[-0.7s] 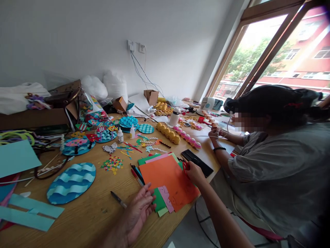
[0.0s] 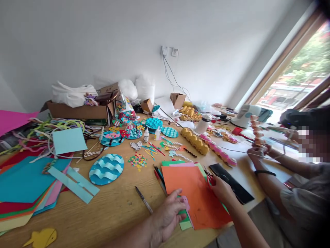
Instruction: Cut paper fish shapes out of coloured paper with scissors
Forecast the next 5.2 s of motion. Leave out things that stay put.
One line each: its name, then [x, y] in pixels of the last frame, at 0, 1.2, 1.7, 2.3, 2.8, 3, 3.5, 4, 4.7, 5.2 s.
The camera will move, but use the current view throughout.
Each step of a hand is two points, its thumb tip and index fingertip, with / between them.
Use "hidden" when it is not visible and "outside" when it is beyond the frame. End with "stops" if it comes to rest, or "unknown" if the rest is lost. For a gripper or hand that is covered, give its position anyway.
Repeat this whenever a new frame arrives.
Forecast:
red-handled scissors: [210, 178] [242, 181] [194, 198] [159, 226] [155, 220] [155, 217] [155, 220] [158, 221] stops
orange paper sheet: [195, 193] [193, 181] [155, 174] [136, 169] [138, 170] [138, 170] [138, 170] [145, 178] [147, 182] [150, 185]
left hand: [189, 208]/[185, 190] [177, 215]/[183, 193] [147, 187]/[145, 172] [131, 164]/[131, 152] [133, 166]/[133, 152] [132, 166]/[134, 153] [138, 172]/[137, 154] [144, 180]/[146, 163] [147, 185]/[150, 173] [148, 188]/[151, 174]
right hand: [207, 182]/[208, 185] [223, 175]/[228, 173] [184, 192]/[184, 198] [150, 227]/[154, 235] [146, 214]/[150, 223] [146, 212]/[151, 224] [146, 210]/[153, 227] [148, 209]/[150, 226] [148, 208]/[153, 228] [147, 208]/[152, 228]

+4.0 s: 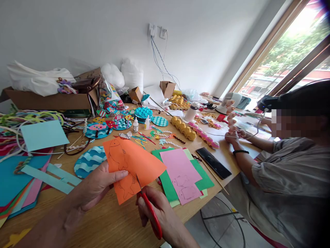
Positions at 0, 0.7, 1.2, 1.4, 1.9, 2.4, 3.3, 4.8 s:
red-handled scissors: [147, 204] [148, 205] [149, 203] [151, 202] [151, 202] [157, 228] [145, 207] [140, 206]
orange paper sheet: [133, 166] [136, 170] [139, 172] [141, 174] [143, 177] [138, 177] [136, 182] [135, 184]
left hand: [131, 169]/[134, 151] [136, 172]/[138, 161] [136, 175]/[140, 162] [139, 179]/[143, 164] [140, 177]/[143, 168] [131, 168]/[134, 158] [129, 176]/[136, 173] [129, 183]/[135, 179]
right hand: [137, 195]/[140, 209] [137, 194]/[143, 211] [137, 194]/[143, 210] [137, 191]/[143, 214] [141, 190]/[131, 204] [151, 232]/[165, 239] [139, 196]/[140, 230] [131, 195]/[130, 216]

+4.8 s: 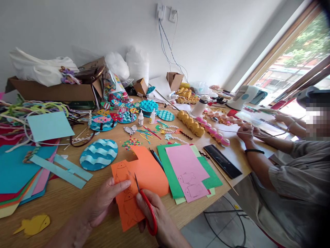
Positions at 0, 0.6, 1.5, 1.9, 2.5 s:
orange paper sheet: [140, 180] [142, 182] [146, 181] [149, 178] outside
left hand: [134, 180]/[140, 174] [136, 184]/[140, 183] [136, 194]/[140, 190] [135, 198]/[141, 195] [131, 192]/[138, 191]
right hand: [136, 192]/[135, 212] [137, 193]/[136, 211] [133, 197]/[139, 211] [134, 193]/[138, 208] [131, 202]/[137, 208]

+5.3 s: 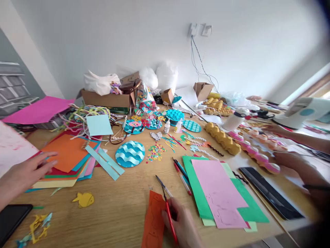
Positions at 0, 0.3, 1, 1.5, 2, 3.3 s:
red-handled scissors: [168, 205] [165, 199] [252, 216] [250, 214] [244, 213] [246, 194]
pink paper sheet with fish drawings: [218, 192] [218, 192] [218, 192] [218, 192] [225, 194] [192, 182]
right hand: [163, 212]/[167, 217] [163, 202]/[166, 206] [245, 215]/[250, 221] [245, 212]/[250, 221] [238, 211]/[242, 217] [226, 188]/[228, 187]

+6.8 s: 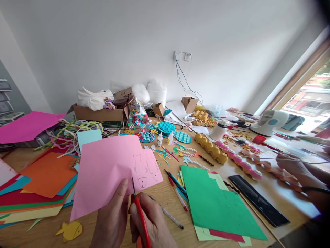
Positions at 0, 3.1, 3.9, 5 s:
red-handled scissors: [139, 209] [140, 212] [143, 216] [145, 218]
pink paper sheet with fish drawings: [113, 172] [118, 182] [119, 185] [120, 190]
left hand: [134, 181]/[138, 192] [123, 192]/[114, 188] [130, 199]/[120, 208] [132, 205]/[123, 218]
right hand: [128, 199]/[129, 217] [129, 202]/[126, 211] [135, 193]/[118, 209] [142, 195]/[123, 200]

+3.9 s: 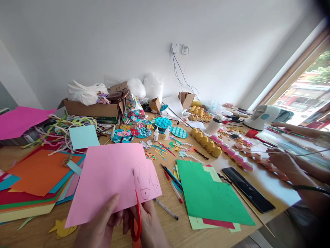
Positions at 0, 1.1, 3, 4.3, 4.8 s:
red-handled scissors: [137, 210] [140, 212] [141, 207] [166, 178] [152, 181]
pink paper sheet with fish drawings: [112, 180] [114, 185] hidden [109, 180] [131, 196]
left hand: [124, 194]/[114, 204] [126, 200]/[117, 213] unknown
right hand: [129, 188]/[113, 204] [136, 190]/[118, 196] [136, 189]/[116, 195] [150, 183]/[158, 179] [138, 188]/[145, 186]

